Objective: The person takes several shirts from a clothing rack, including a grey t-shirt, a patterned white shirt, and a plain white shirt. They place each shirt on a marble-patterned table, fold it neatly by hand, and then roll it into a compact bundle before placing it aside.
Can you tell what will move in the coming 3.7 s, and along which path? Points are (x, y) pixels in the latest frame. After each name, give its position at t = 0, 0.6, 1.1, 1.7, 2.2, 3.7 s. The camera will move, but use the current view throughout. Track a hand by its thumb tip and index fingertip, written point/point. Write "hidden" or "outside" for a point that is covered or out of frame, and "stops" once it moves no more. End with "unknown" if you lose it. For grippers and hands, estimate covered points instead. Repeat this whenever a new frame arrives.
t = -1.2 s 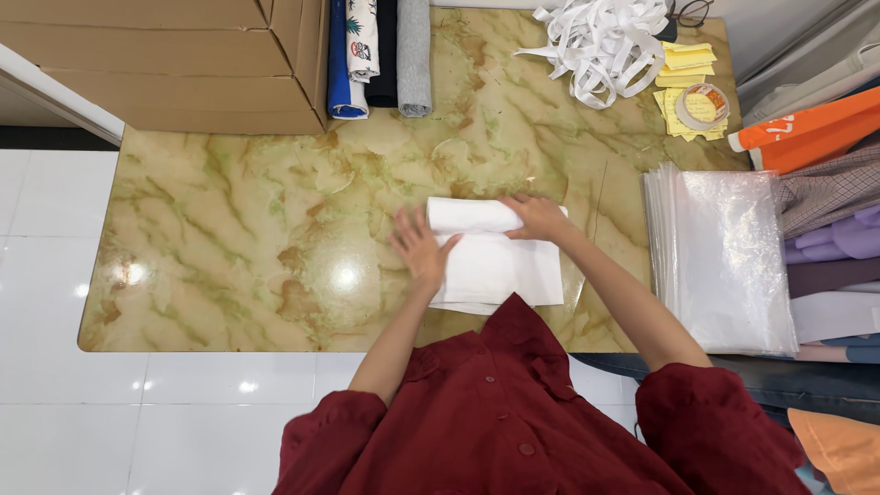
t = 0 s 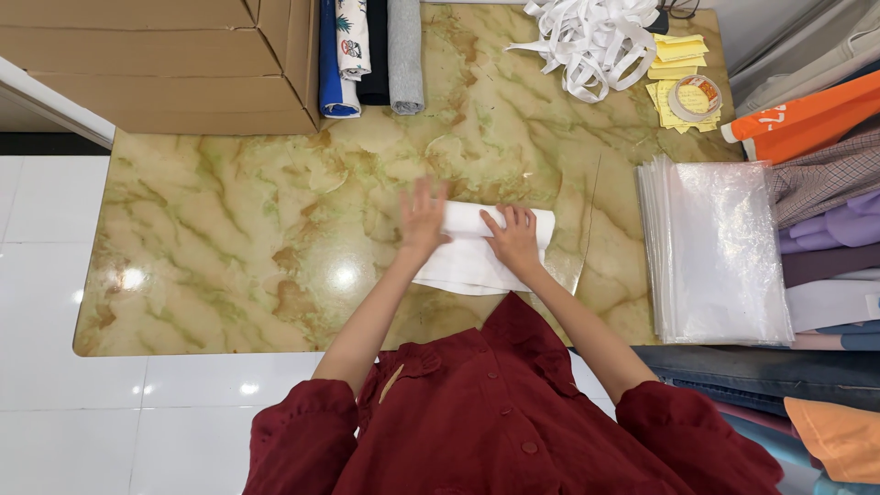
plain white shirt: (481, 245) (480, 243) (483, 242) (482, 237) (484, 241) (407, 25)
left hand: (451, 243)/(444, 182) (463, 242)/(469, 207) (465, 235)/(475, 216) (464, 245)/(479, 215) (469, 258)/(480, 226) (417, 51)/(399, 55)
right hand: (484, 234)/(480, 210) (493, 244)/(492, 209) (495, 254)/(491, 215) (492, 261)/(486, 218) (489, 273)/(487, 228) (462, 96)/(466, 89)

